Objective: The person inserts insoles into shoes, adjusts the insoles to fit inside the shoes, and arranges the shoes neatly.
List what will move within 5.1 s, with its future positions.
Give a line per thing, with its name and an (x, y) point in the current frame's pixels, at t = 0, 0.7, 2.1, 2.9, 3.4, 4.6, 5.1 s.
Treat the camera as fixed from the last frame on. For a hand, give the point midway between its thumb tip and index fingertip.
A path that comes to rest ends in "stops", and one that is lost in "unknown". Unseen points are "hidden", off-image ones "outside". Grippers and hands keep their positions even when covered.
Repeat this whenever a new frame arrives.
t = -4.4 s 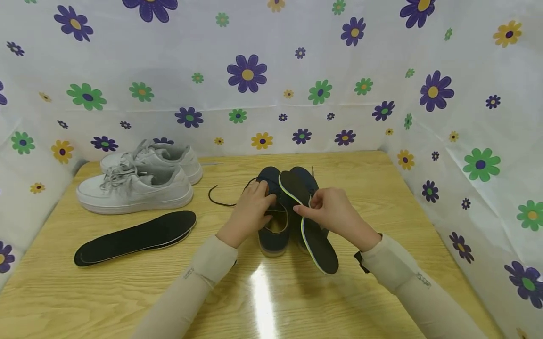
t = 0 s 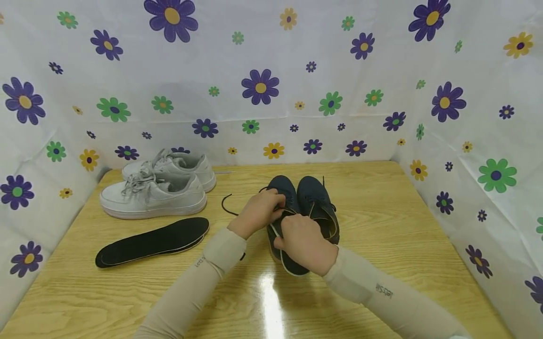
dark insole with pale green edge: (288, 239) (282, 228) stops

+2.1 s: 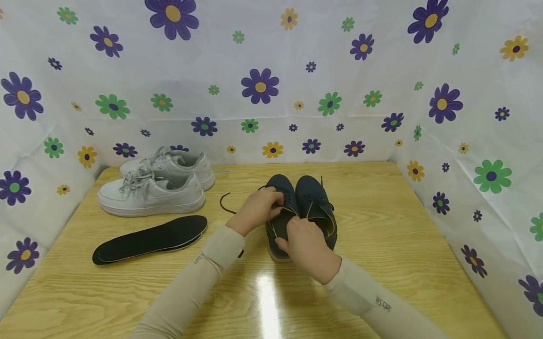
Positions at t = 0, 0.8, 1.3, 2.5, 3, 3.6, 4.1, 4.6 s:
right hand: (275, 236) (274, 229) (272, 225) (269, 236) (268, 240) (269, 239) (266, 237) (301, 208)

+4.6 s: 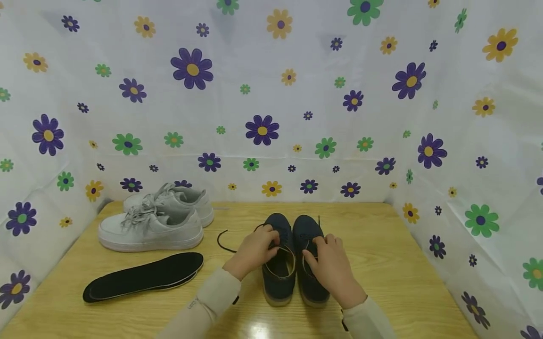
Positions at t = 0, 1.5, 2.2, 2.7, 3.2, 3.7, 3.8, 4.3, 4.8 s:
navy lace-up shoe: (279, 258) (278, 258) (278, 257) (278, 257) (278, 257) (285, 255) (289, 255) (303, 253) (303, 253)
navy lace-up shoe: (311, 258) (313, 259) (327, 256) (337, 254) stops
left hand: (270, 243) (257, 259) (257, 258) (257, 257) (258, 258) (266, 254) (269, 254) (282, 253) (284, 255)
right hand: (298, 243) (318, 258) (332, 252) (343, 250) stops

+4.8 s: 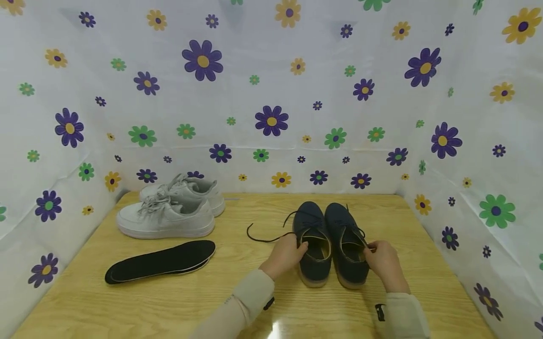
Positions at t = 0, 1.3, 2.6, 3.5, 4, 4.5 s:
white sneaker: (187, 193) (185, 192) (192, 195) (218, 200) (224, 209) (226, 215)
left hand: (293, 244) (211, 187) (218, 189) (235, 197) (234, 212) (231, 224)

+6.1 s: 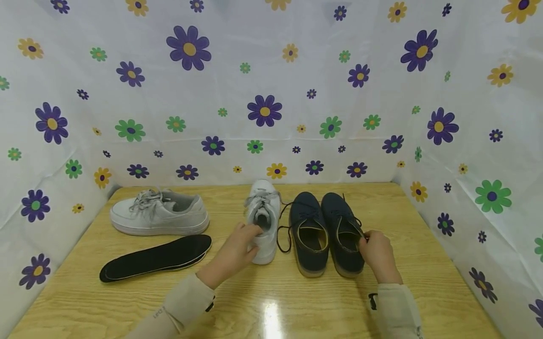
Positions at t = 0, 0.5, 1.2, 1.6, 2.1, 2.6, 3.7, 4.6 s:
white sneaker: (263, 221) (265, 228) (268, 230) (267, 230) (262, 237) stops
black insole with white underside: (158, 256) (158, 256) (158, 256) (158, 256) (158, 256) (164, 254) (169, 251) (241, 196)
left hand: (253, 238) (259, 246) (263, 250) (263, 250) (202, 236) (169, 247) (168, 240) (232, 191)

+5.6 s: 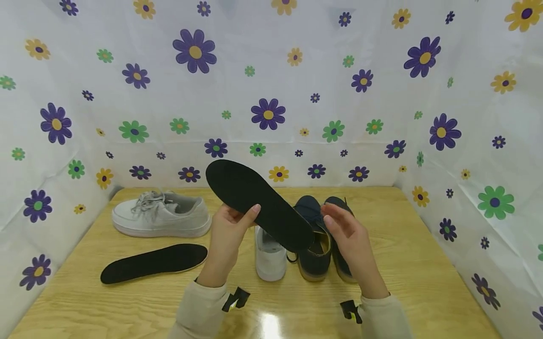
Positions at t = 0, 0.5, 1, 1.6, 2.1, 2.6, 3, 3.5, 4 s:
white sneaker: (271, 245) (271, 245) (271, 245) (271, 245) (271, 245) (271, 245) (271, 245) (272, 232) (271, 232)
black insole with white underside: (260, 204) (266, 206) (284, 207) (284, 232) (275, 242) (267, 243) (299, 222) (313, 243) (313, 265)
right hand: (315, 209) (292, 219) (306, 217) (298, 226) (271, 234) (266, 240) (285, 216) (296, 229) (297, 251)

